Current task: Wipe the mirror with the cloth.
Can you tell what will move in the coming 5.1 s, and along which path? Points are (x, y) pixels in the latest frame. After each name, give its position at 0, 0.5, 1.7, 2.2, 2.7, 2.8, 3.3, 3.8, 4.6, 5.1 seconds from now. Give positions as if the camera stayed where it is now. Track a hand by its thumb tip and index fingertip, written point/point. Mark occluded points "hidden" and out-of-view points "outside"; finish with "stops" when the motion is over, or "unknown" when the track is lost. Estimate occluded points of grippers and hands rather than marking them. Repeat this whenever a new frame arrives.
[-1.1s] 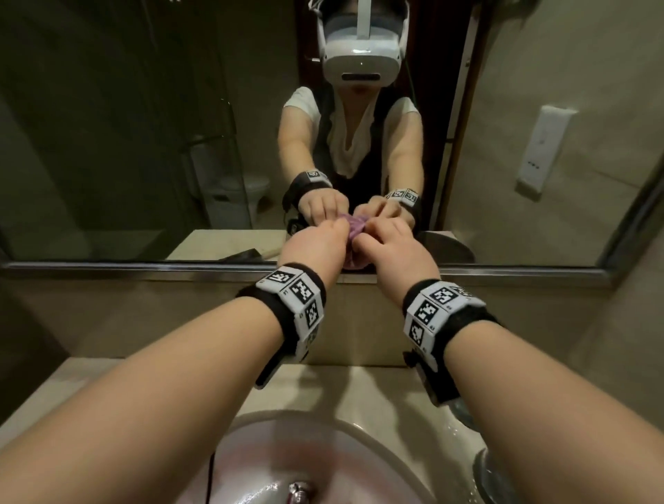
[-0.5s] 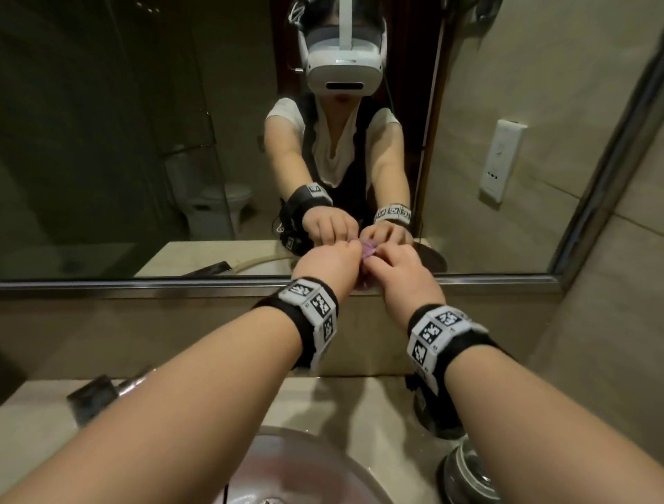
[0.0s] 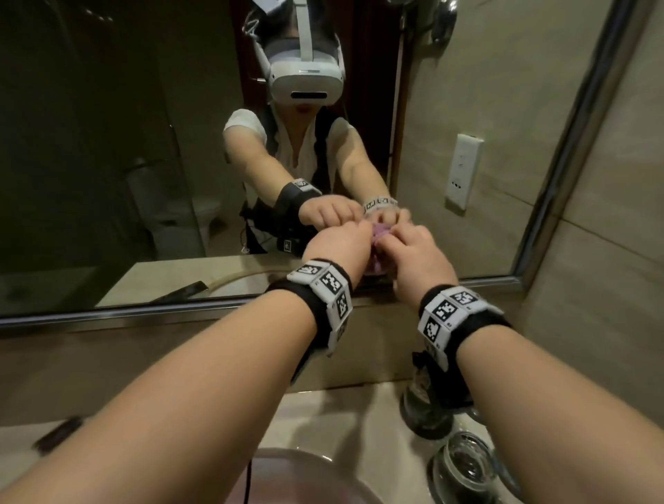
purple cloth: (379, 245) (408, 242) (498, 236) (505, 255) (558, 89) (554, 72) outside outside outside (534, 146)
left hand: (370, 248)/(364, 224) (394, 253)/(389, 227) (479, 238)/(473, 221) (497, 245)/(485, 237) (527, 97)/(515, 86) (525, 89)/(523, 68) (485, 19)/outside outside outside (502, 160)/(495, 152)
right hand: (390, 272)/(371, 240) (426, 266)/(412, 247) (519, 245)/(504, 238) (517, 260)/(503, 254) (519, 137)/(537, 91) (529, 115)/(544, 66) outside outside outside (533, 159)/(546, 155)

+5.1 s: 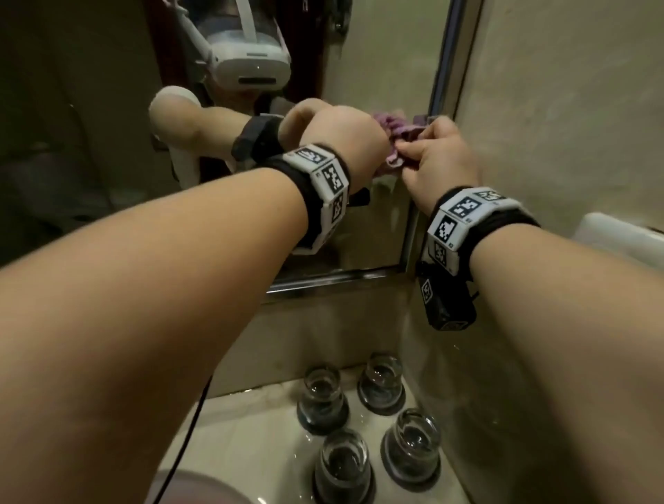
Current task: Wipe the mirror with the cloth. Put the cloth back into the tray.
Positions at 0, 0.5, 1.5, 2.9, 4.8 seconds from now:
purple cloth: (398, 137) (373, 250) (172, 466) outside outside
left hand: (367, 151)/(365, 143) (348, 268)/(357, 249) outside/(135, 440) outside outside
right hand: (398, 151)/(413, 147) (379, 261)/(376, 253) (195, 434)/(202, 390) outside outside

